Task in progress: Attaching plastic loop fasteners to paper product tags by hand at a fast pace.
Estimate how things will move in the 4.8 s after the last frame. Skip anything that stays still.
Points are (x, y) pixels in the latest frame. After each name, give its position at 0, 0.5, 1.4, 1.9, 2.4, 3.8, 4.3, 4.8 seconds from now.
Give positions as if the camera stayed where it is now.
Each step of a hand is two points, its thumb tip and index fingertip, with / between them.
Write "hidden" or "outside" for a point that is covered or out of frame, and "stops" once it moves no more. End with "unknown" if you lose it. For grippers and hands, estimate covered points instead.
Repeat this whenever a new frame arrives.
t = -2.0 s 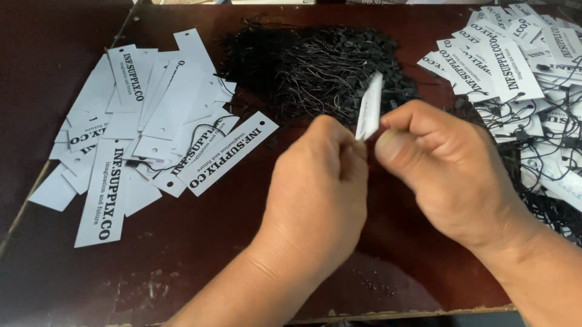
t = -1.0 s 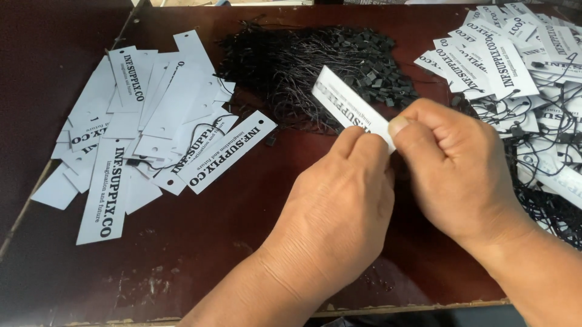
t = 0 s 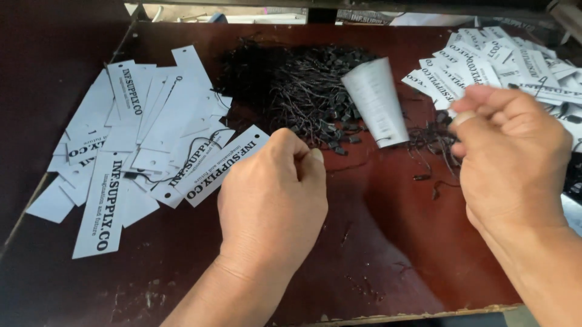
white printed paper tag: (376, 102) (358, 109) (355, 114) (468, 59) (520, 84) stops
black string loop fastener: (359, 156) (352, 163) (361, 172) (389, 144) (489, 121) hidden hidden hidden
black string loop fastener: hidden hidden hidden hidden hidden (341, 151) (365, 145) (370, 129)
left hand: (308, 156)/(301, 176) (324, 169)/(320, 185) (328, 172)/(322, 190) (334, 179)/(339, 187) (299, 158)/(312, 155) (327, 168)/(317, 179) (349, 146)/(351, 154) (320, 132)/(323, 140)
right hand: (459, 114)/(464, 94) (352, 149)/(375, 136) (366, 144)/(391, 138) (458, 106)/(457, 108) (520, 92)/(558, 70) (362, 156)/(370, 161) (377, 145)/(380, 145) (421, 125)/(415, 107)

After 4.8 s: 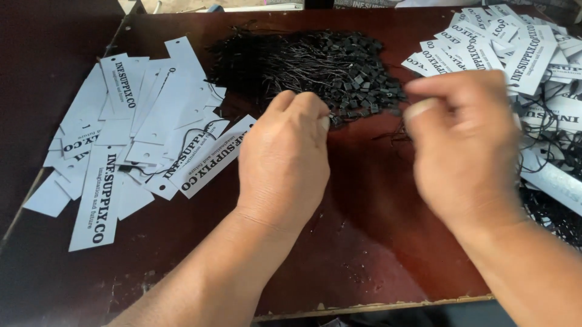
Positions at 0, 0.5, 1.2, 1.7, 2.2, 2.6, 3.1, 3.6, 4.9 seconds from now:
white printed paper tag: (166, 104) (166, 104) (166, 104) (166, 104) (166, 104) (168, 96) (154, 86) (149, 92) (350, 159)
black string loop fastener: (366, 114) (350, 121) (368, 107) (378, 111) (356, 134) (353, 149) (357, 152) (358, 149) (370, 132)
left hand: (314, 119)/(318, 127) (334, 126)/(338, 135) (315, 120)/(324, 119) (319, 116)/(330, 119) (346, 131)/(345, 104) (187, 110)/(143, 109) (140, 112)/(140, 132) (137, 117)/(129, 120) (324, 109)/(317, 97)
right hand: (419, 108)/(412, 89) (363, 137)/(353, 104) (416, 103)/(409, 109) (429, 106)/(428, 76) (356, 146)/(355, 147) (358, 139)/(366, 148) (363, 139)/(367, 148) (365, 139)/(368, 147) (373, 126)/(381, 139)

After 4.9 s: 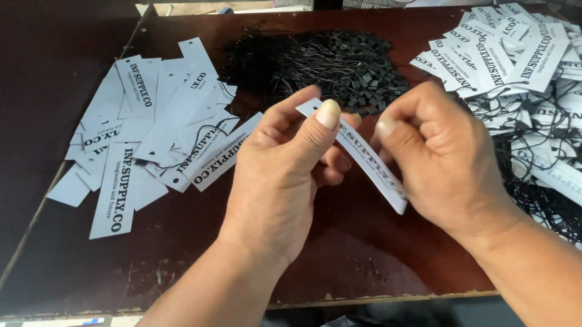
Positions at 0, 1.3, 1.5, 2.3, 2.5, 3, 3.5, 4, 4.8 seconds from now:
white printed paper tag: (356, 153) (384, 201) (383, 199) (388, 72) (394, 79) (461, 75) (523, 73) stops
black string loop fastener: (376, 129) (353, 119) (351, 129) (345, 122) (356, 132) (378, 141) (512, 72) stops
black string loop fastener: hidden hidden hidden hidden hidden hidden hidden (308, 141) (339, 144)
left hand: (331, 105)/(324, 94) (348, 134)/(343, 150) (345, 131)/(342, 152) (279, 127)/(288, 147) (297, 138)/(302, 162) (315, 156)/(319, 174) (263, 112)/(274, 99) (258, 126)/(262, 106) (314, 151)/(326, 121)
right hand: (380, 123)/(387, 136) (367, 147)/(361, 120) (361, 151)/(358, 135) (396, 114)/(407, 94) (410, 108)/(410, 95) (469, 90)/(462, 76) (392, 117)/(382, 113) (332, 178)/(318, 142) (359, 150)/(376, 163)

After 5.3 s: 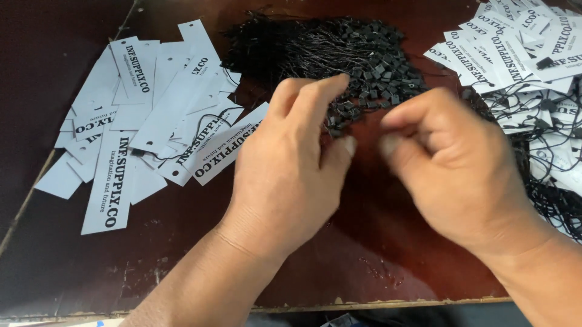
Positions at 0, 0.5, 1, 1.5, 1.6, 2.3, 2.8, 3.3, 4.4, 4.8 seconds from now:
white printed paper tag: (166, 107) (166, 107) (166, 107) (166, 107) (166, 107) (166, 107) (166, 107) (166, 107) (160, 110) (150, 86)
black string loop fastener: (364, 132) (400, 111) (363, 134) (375, 148) (374, 147) (379, 113) (350, 144) (362, 148) (365, 191) (365, 192)
left hand: (342, 146)/(345, 102) (331, 132)/(337, 138) (352, 135)/(342, 155) (356, 145)/(355, 157) (357, 141)/(356, 152) (316, 127)/(327, 134) (335, 156)/(356, 94) (347, 139)/(354, 93) (140, 127)/(122, 148) (136, 119)/(130, 138)
right hand: (387, 143)/(390, 133) (469, 97)/(464, 84) (366, 165)/(352, 118) (368, 169)/(355, 122) (368, 170)/(355, 129) (436, 102)/(430, 114) (362, 152)/(360, 135) (359, 156)/(366, 158) (372, 146)/(376, 160) (373, 144)/(376, 157)

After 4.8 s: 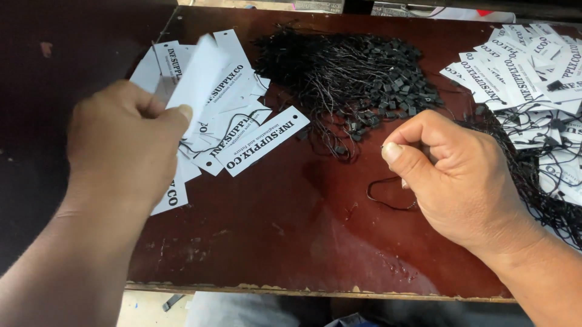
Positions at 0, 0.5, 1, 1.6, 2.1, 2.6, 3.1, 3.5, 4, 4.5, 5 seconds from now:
white printed paper tag: (195, 84) (367, 163) (418, 133) (400, 184) (399, 190) (394, 189) (388, 204) (427, 188) (444, 79) (412, 104) (408, 113)
black string loop fastener: (382, 193) (401, 134) (412, 124) (406, 133) (402, 135) (405, 134) (404, 141) (401, 139) (398, 137) (409, 149) (384, 153)
left hand: (179, 112)/(172, 129) (308, 147)/(327, 126) (402, 124)/(390, 97) (403, 134)/(416, 135) (399, 137)/(410, 145) (400, 128)/(412, 151) (392, 135)/(386, 153) (368, 125)/(359, 146) (374, 135)/(369, 153) (388, 139)/(385, 165) (368, 163)/(343, 177)
right hand: (392, 148)/(394, 160) (414, 130)/(409, 140) (407, 127)/(411, 146) (408, 134)/(410, 141) (403, 139)/(404, 146) (398, 138)/(405, 156) (398, 146)/(401, 169) (383, 183)/(384, 170) (420, 127)/(402, 144) (422, 134)/(427, 84) (409, 141)/(401, 133)

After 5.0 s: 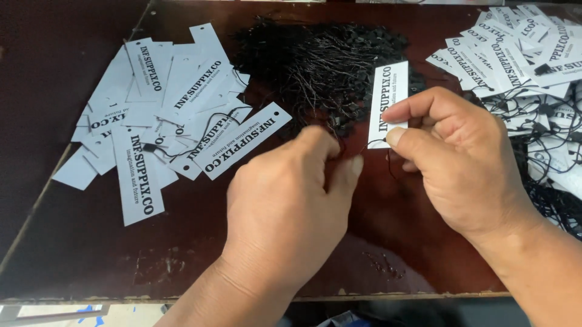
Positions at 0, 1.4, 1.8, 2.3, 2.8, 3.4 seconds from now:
white printed paper tag: (388, 104) (396, 90) (396, 89) (404, 82) (529, 48) (372, 78)
black string loop fastener: (366, 147) (352, 143) (366, 130) (368, 128) (416, 127) (373, 149)
left hand: (350, 159)/(324, 175) (286, 161)/(295, 163) (326, 152)/(321, 157) (317, 152)/(327, 147) (328, 147)/(318, 164) (337, 148)/(323, 163)
right hand: (392, 134)/(384, 125) (398, 133)/(386, 114) (398, 128)/(386, 113) (405, 130)/(395, 108) (520, 96)/(523, 66) (423, 107)/(414, 99)

